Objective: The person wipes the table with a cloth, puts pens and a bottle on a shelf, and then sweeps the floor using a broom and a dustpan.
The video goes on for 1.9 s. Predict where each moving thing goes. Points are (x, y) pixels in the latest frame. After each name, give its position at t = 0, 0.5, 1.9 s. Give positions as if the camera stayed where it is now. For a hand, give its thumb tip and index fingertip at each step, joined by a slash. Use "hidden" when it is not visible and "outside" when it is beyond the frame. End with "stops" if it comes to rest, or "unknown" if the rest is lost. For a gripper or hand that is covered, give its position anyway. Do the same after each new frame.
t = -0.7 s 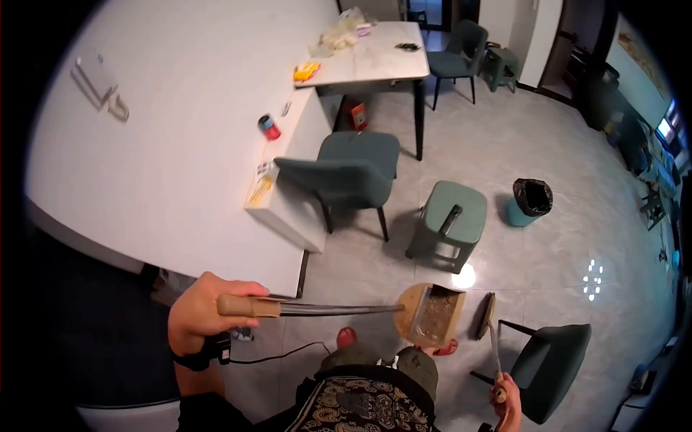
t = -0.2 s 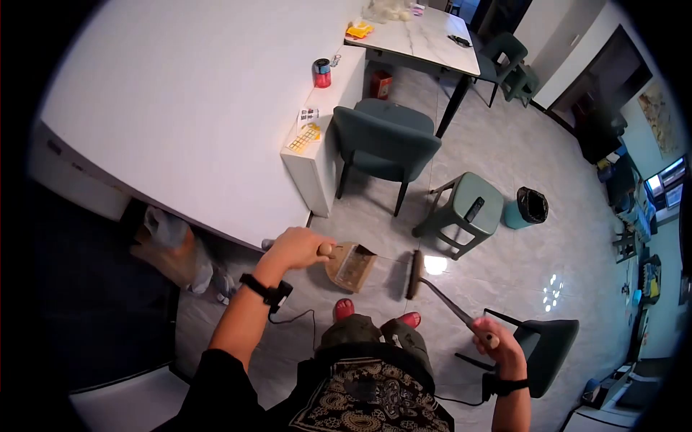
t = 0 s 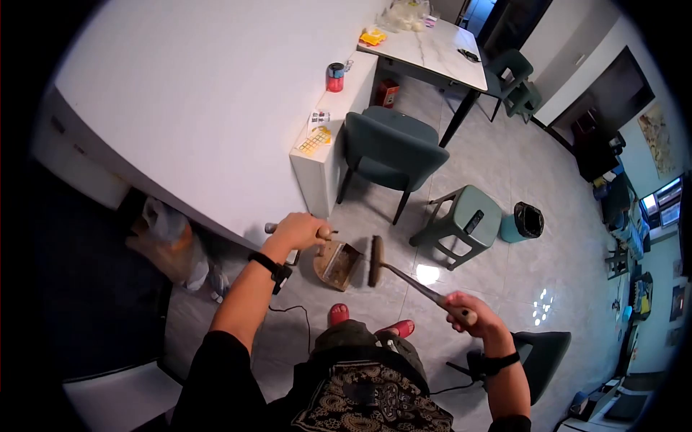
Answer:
tan long-handled dustpan: (337, 265) (321, 265) (300, 244)
broom with wooden grip: (389, 267) (317, 236) (297, 188)
left hand: (324, 243)/(322, 234) (302, 236)/(302, 218) (268, 269)/(260, 246)
right hand: (454, 295)/(447, 302) (360, 215)/(357, 227) (270, 157)/(280, 153)

